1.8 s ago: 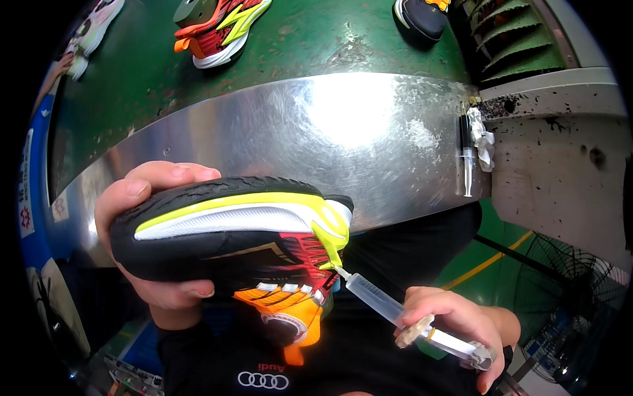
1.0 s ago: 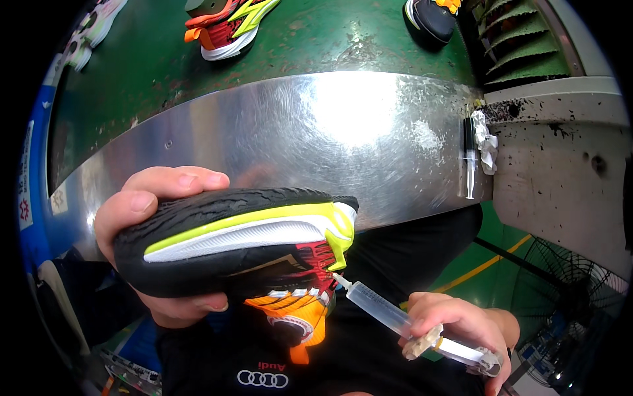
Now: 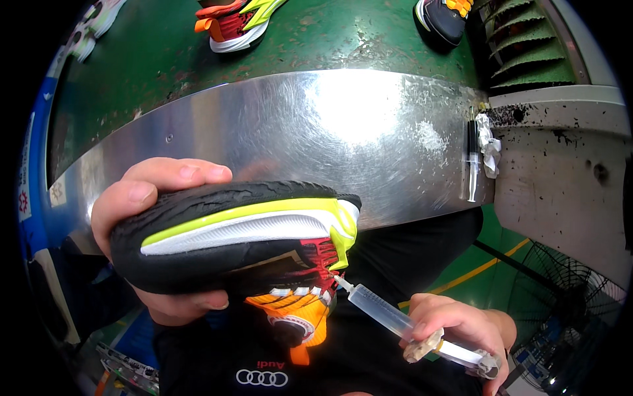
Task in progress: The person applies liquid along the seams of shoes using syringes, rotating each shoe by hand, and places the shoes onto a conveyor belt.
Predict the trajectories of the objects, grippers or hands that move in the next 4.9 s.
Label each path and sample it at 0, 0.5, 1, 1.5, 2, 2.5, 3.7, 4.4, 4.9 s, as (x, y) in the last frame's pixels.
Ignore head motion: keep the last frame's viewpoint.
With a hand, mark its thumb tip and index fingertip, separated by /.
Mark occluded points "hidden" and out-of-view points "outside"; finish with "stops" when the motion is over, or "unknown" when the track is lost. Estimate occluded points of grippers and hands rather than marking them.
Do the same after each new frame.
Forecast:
red, black and orange sneaker: (255, 256) (257, 209) (249, 198) (243, 201) (244, 198) (243, 202) (244, 199) stops
clear syringe with taped grip: (413, 332) (405, 307) (406, 295) (409, 294) (413, 272) (396, 260) (404, 265) (399, 276) (407, 272)
left hand: (232, 321)/(137, 186) (163, 201)/(145, 108) (153, 146)/(166, 99) (155, 132)/(179, 104) (162, 131)/(191, 105) (156, 134)/(188, 109) (150, 133)/(193, 107) (146, 132)/(194, 104) (145, 131)/(198, 102)
right hand: outside/(412, 334) (484, 364)/(404, 303) (485, 349)/(400, 290) (493, 339)/(403, 286) (505, 319)/(420, 266) (490, 307)/(390, 247) (501, 310)/(401, 254) (477, 334)/(399, 271) (488, 316)/(404, 263)

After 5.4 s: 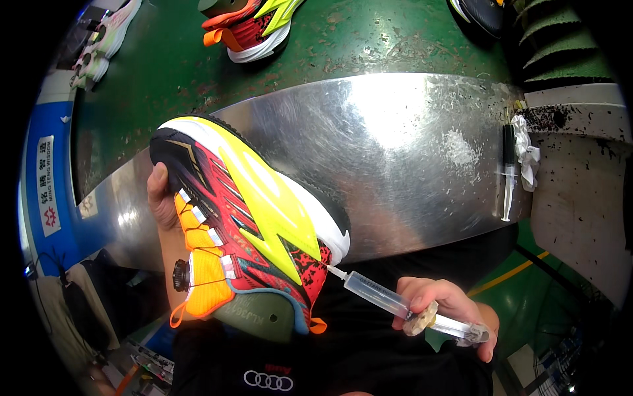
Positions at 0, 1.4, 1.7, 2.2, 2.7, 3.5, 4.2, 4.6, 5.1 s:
red, black and orange sneaker: (249, 224) (245, 229) (244, 232) (239, 239) (222, 221) (251, 234) (271, 235) (278, 233) (281, 235)
clear syringe with taped grip: (412, 312) (417, 302) (410, 303) (410, 309) (380, 300) (366, 309) (385, 383) stops
left hand: (145, 169)/(203, 129) (151, 162)/(216, 127) (156, 165)/(212, 128) (152, 179)/(199, 156) (158, 220)/(166, 201) (234, 326)/(236, 276) (294, 339)/(315, 299) (304, 332)/(322, 303) (308, 331)/(325, 316)
right hand: (494, 361)/(406, 305) (496, 356)/(405, 296) (485, 364)/(396, 297) (459, 370)/(394, 301) (401, 371)/(375, 296) (388, 387)/(357, 301) outside/(393, 361) outside/(400, 355) outside/(404, 374)

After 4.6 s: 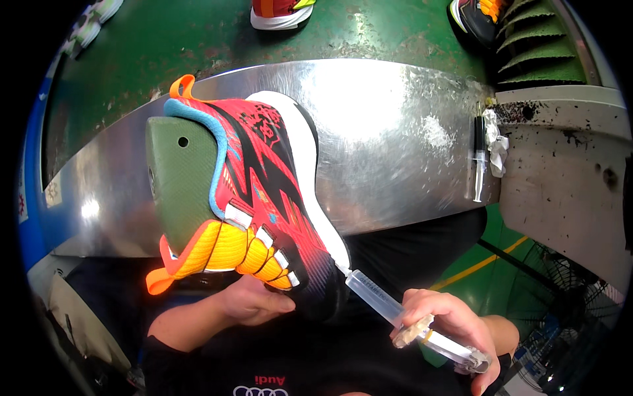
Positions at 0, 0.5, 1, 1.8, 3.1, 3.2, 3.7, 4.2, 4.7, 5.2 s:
red, black and orange sneaker: (259, 200) (262, 202) (245, 196) (328, 247) (300, 211) (277, 228) (336, 258) (348, 273) (348, 296) (331, 303)
clear syringe with taped grip: (408, 325) (415, 321) (443, 210) (430, 176) stops
syringe with black liquid: (480, 156) (480, 156) (480, 156) (474, 163) (484, 225) (481, 222) (551, 326) (543, 347) (540, 331) (536, 342)
left hand: (288, 306)/(304, 274) (293, 304)/(308, 288) (265, 303)/(288, 258) (334, 228)/(279, 50) (219, 167)/(199, 22) (220, 187)/(194, 33) (348, 223)/(346, 46) (358, 240)/(376, 62) (368, 266)/(397, 91) (340, 274)/(364, 89)
right hand: outside/(403, 308) outside/(417, 321) (404, 255)/(440, 179) (463, 212)/(479, 156) (461, 279)/(477, 218) (463, 277)/(476, 216) (541, 393)/(559, 331) (567, 378)/(568, 367) (569, 370)/(566, 341) (555, 382)/(559, 358)

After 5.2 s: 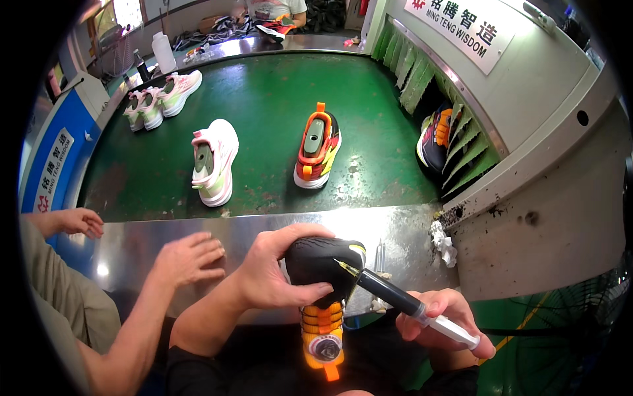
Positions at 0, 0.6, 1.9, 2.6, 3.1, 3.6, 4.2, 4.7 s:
red, black and orange sneaker: (322, 299) (316, 294) hidden (298, 289) (276, 298) (307, 289) (300, 313) (306, 309)
syringe with black liquid: (417, 311) (409, 305) (396, 302) (434, 317) (452, 294) (457, 295) (463, 295) (462, 362)
left hand: (326, 290)/(330, 238) (308, 285)/(312, 230) unknown
right hand: (493, 352)/(434, 312) (478, 345)/(423, 307) (468, 337)/(403, 301) (492, 351)/(451, 317) (454, 307)/(446, 278) (469, 295)/(467, 259) (469, 328)/(468, 285) outside/(470, 356)

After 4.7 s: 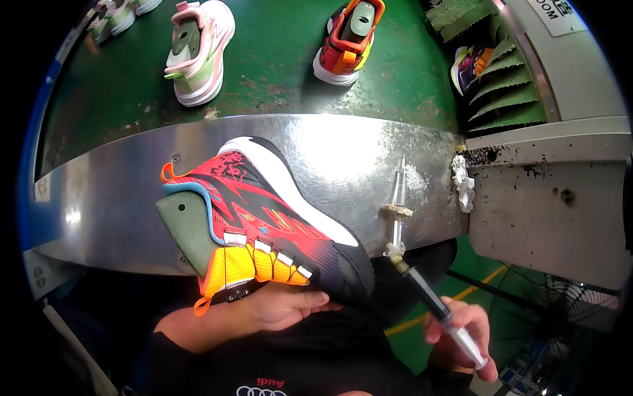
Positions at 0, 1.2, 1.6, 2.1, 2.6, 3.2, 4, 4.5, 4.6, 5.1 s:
red, black and orange sneaker: (265, 220) (264, 230) (276, 217) (275, 210) (241, 235) (240, 236) (231, 235) (332, 257) (337, 254) (331, 246)
syringe with black liquid: (443, 317) (419, 342) (426, 357) (375, 343) (418, 300) (354, 289) (458, 234) (461, 234) (461, 234) (478, 269)
left hand: (320, 296)/(338, 279) (328, 307)/(348, 296) (342, 278)/(373, 266) (340, 254)/(384, 242) (288, 320)/(310, 289) (298, 328)/(317, 299) (167, 308)/(153, 247) (286, 257)/(247, 164) (294, 251)/(257, 156) (287, 237)/(251, 136)
right hand: (486, 377)/(454, 312) outside/(420, 354) outside/(424, 373) (358, 389)/(365, 355) (380, 385)/(419, 313) (340, 382)/(334, 313) (434, 303)/(457, 228) (446, 295)/(458, 227) (445, 294)/(458, 226) (402, 341)/(486, 277)

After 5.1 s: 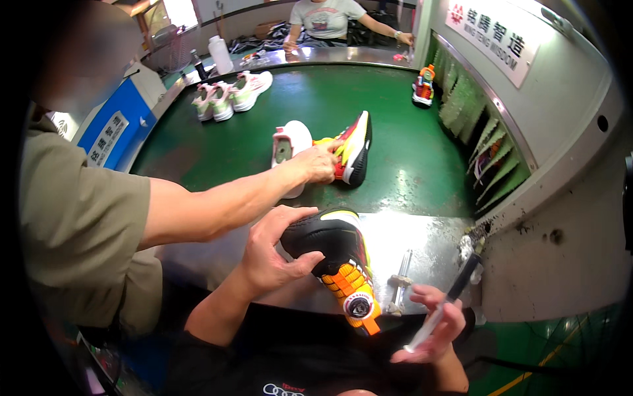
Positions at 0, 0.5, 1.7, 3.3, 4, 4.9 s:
red, black and orange sneaker: (336, 262) (341, 257) (312, 260) (304, 257) (305, 257) (431, 150)
syringe with black liquid: (446, 302) (440, 296) (397, 278) (376, 276) (475, 280) (450, 309)
left hand: (317, 253)/(309, 210) (324, 236)/(314, 188) (305, 247)/(312, 209) (297, 247)/(303, 206) (262, 231)/(269, 221) (414, 177)/(411, 180)
right hand: (386, 360)/(447, 305) (414, 331)/(436, 291) (489, 316)/(395, 269) (437, 328)/(381, 272) (489, 348)/(483, 279) (431, 355)/(445, 306)

